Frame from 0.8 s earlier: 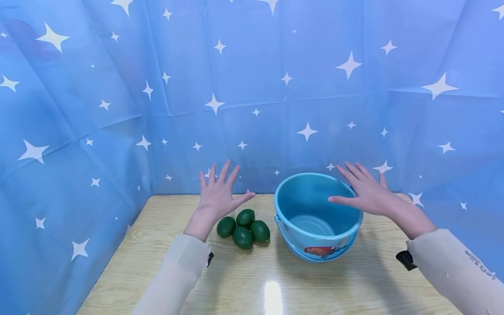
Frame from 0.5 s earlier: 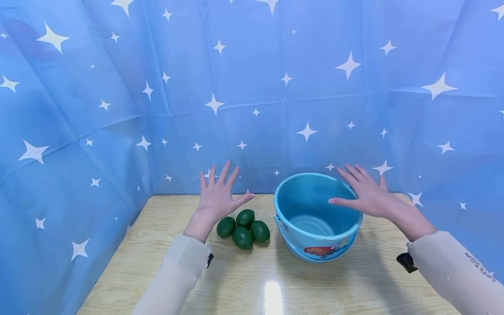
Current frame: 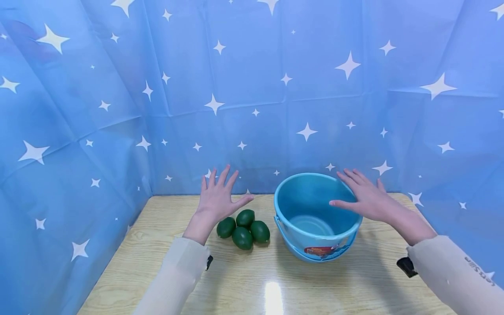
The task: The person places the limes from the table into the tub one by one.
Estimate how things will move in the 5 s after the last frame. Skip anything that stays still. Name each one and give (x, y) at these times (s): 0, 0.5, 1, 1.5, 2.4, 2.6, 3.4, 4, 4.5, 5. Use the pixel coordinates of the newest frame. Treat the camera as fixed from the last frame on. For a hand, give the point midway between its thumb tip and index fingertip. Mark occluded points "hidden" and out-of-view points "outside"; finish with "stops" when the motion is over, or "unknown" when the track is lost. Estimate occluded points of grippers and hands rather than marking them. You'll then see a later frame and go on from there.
left hand: (251, 184) (250, 187) (249, 189) (246, 193) (243, 202) (241, 206) (237, 220) (237, 224) stops

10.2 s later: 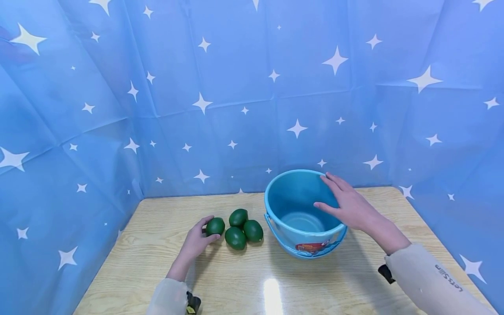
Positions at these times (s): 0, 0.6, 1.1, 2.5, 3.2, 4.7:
dark green lime: (215, 227) (215, 226) (215, 226) (218, 225) (219, 224) (225, 222)
left hand: (222, 226) (222, 224) (222, 224) (224, 223) (226, 223) (230, 220)

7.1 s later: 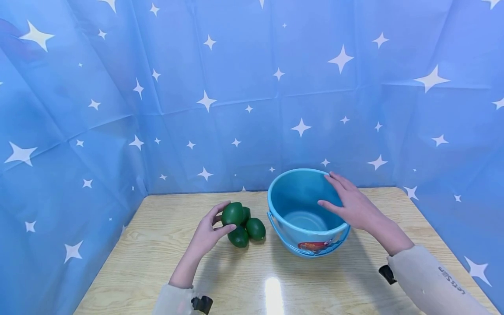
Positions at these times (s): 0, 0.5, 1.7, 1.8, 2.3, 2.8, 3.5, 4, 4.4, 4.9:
dark green lime: (232, 214) (233, 215) (237, 213) (237, 213) (239, 212) (240, 212) (242, 210) (245, 209) (247, 208) (249, 208)

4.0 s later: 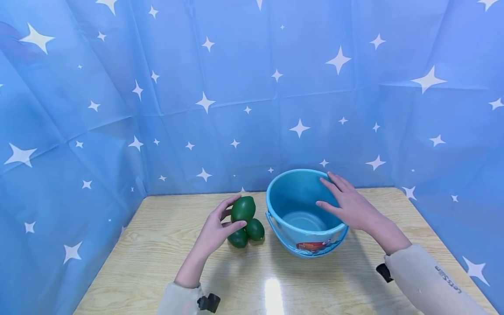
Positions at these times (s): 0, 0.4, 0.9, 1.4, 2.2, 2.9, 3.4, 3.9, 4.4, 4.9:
dark green lime: (243, 209) (245, 208) (248, 208) (250, 205) (258, 201) (266, 200) (267, 199) (272, 198) stops
left hand: (250, 208) (252, 207) (255, 206) (259, 204) (269, 201) (275, 200) (277, 199) (280, 198) unknown

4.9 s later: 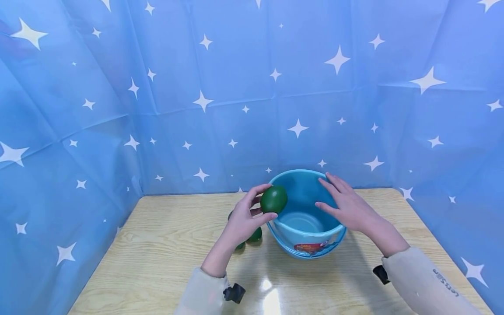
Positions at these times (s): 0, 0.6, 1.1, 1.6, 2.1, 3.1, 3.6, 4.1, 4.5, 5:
dark green lime: (274, 200) (276, 200) (276, 200) (277, 200) (301, 217) stops
left hand: (281, 199) (283, 199) (283, 200) (283, 200) (281, 199) (273, 201) (271, 201) (269, 201) (268, 202) (265, 203)

